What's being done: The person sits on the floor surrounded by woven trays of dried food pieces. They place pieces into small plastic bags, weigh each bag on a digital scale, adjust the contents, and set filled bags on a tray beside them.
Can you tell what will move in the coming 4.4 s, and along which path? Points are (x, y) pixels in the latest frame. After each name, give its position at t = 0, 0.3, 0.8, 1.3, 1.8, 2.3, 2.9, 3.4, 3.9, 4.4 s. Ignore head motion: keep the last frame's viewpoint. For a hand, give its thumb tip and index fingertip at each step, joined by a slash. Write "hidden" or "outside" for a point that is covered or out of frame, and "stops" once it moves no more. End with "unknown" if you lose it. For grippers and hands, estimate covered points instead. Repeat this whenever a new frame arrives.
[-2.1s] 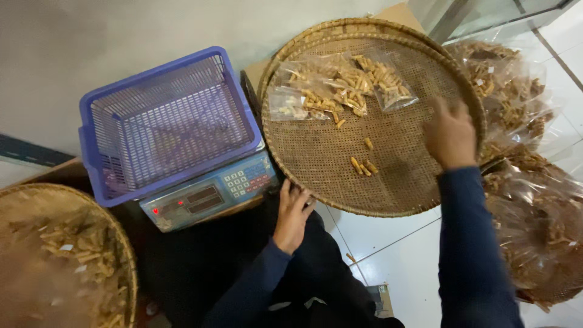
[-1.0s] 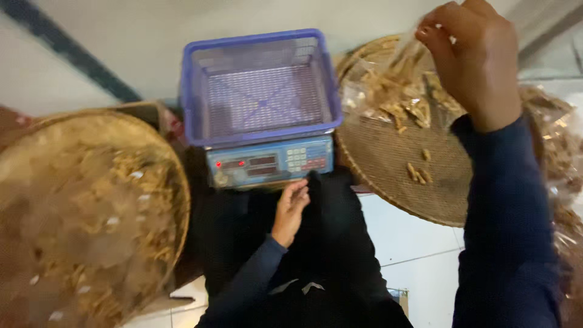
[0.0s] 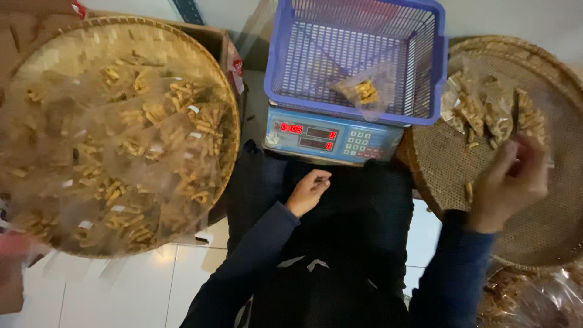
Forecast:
few loose snack sticks: (470, 192) (470, 192) (459, 198) (472, 172) (386, 79) hidden hidden hidden hidden hidden
left hand: (329, 183)/(329, 175) (336, 192)/(335, 184) (335, 201)/(335, 191) (337, 201)/(336, 191) (331, 206)/(332, 192) (333, 207)/(335, 193) (335, 199)/(337, 187) (329, 205)/(333, 196) stops
right hand: (514, 145)/(515, 137) (480, 181)/(501, 170) (451, 187)/(454, 188) (460, 177)/(464, 168) (383, 84)/(388, 73) (423, 88)/(429, 84) (480, 195)/(486, 196) (500, 176)/(501, 171) (499, 146)/(498, 153) (413, 125)/(418, 115)

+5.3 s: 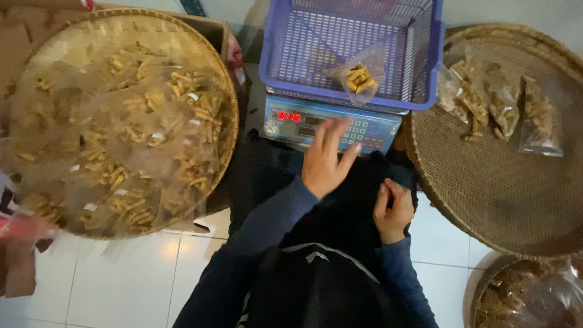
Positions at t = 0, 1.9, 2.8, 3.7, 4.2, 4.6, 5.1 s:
small clear bag of snack sticks: (504, 105) (504, 105) (547, 85) (343, 76) stops
left hand: (358, 146)/(349, 119) (70, 83)/(61, 66) (306, 170)/(310, 162) (307, 173)/(309, 165) (316, 176)/(318, 169) (426, 188)/(405, 166) (424, 159)/(392, 135)
right hand: (386, 186)/(388, 183) (512, 129)/(511, 121) outside (375, 79)/(386, 59) (501, 146)/(510, 143) (457, 247)/(450, 243) (517, 260)/(487, 252)

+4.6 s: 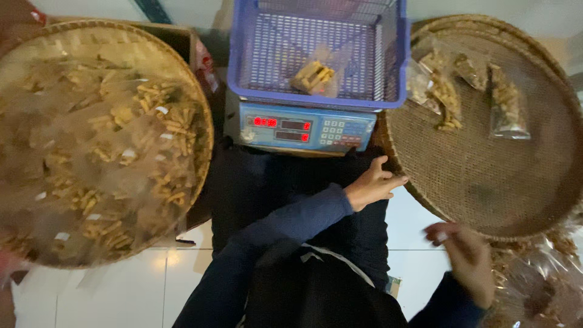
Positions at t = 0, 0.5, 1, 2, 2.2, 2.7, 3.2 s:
round woven mesh tray: (483, 132) (486, 135) (495, 146) (529, 127) (518, 126) stops
left hand: (404, 179)/(384, 159) (401, 150)/(369, 129) (401, 156)/(384, 138) (403, 168)/(406, 156) (397, 176)/(409, 164) (301, 174)/(307, 166) (304, 169)/(309, 162)
right hand: (438, 234)/(432, 232) (495, 239)/(468, 233) (481, 237)/(511, 225) (504, 224)/(543, 234) (431, 199)/(432, 188) (415, 187)/(420, 185) (430, 158)/(434, 151)

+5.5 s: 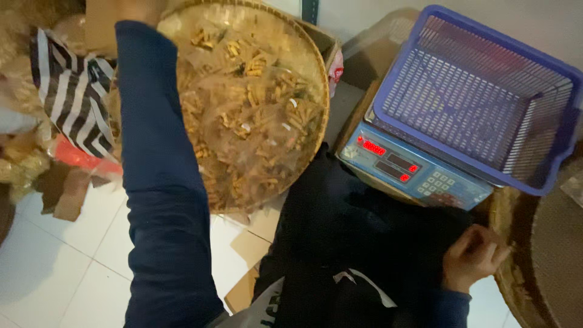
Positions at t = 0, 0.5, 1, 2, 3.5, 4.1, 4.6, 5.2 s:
small clear bag of snack sticks: outside outside outside outside (467, 154) (467, 154) (456, 148) (455, 148)
right hand: (472, 233)/(472, 233) (461, 237)/(464, 234) outside outside (513, 304)/(526, 300) (502, 191)/(496, 175) (448, 154)/(435, 130) (447, 152)/(438, 134)

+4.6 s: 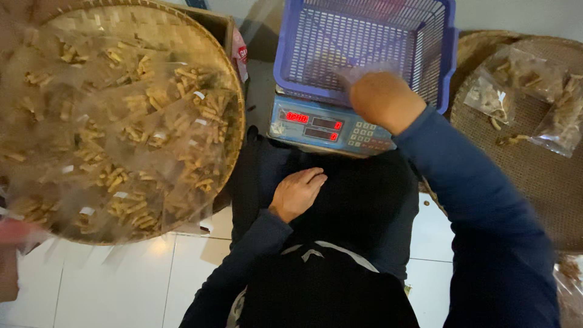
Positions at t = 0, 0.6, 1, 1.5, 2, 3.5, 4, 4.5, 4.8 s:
right hand: (357, 90)/(340, 71) (356, 89)/(343, 73) (354, 89)/(349, 78) (446, 123)/(448, 114) (459, 175)/(461, 172) (385, 162)/(384, 156) (375, 163)/(376, 158) (464, 155)/(465, 155) (484, 94)/(476, 81)

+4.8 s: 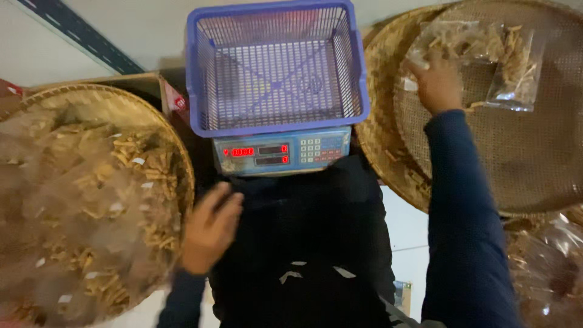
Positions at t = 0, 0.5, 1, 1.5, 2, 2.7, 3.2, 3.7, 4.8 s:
small clear bag of snack sticks: (419, 75) (432, 74) (426, 68) (269, 74) (288, 105) stops
pinch of snack sticks: (458, 116) (458, 116) (458, 116) (458, 116) (458, 116) (458, 116) (432, 120) (306, 140) hidden
left hand: (233, 207)/(236, 195) (268, 200)/(268, 191) (271, 206)/(273, 197) (271, 209)/(271, 199) (274, 209)/(274, 200) (276, 207)/(278, 198) (274, 205)/(277, 195) (276, 207)/(279, 198) (295, 138)/(266, 110)
right hand: (423, 73)/(410, 63) (452, 52)/(449, 54) (510, 30)/(512, 31) (299, 69)/(292, 65) (315, 141)/(326, 130) (464, 114)/(502, 112) (426, 104)/(430, 106) (338, 130)/(344, 114) (439, 150)/(438, 153)

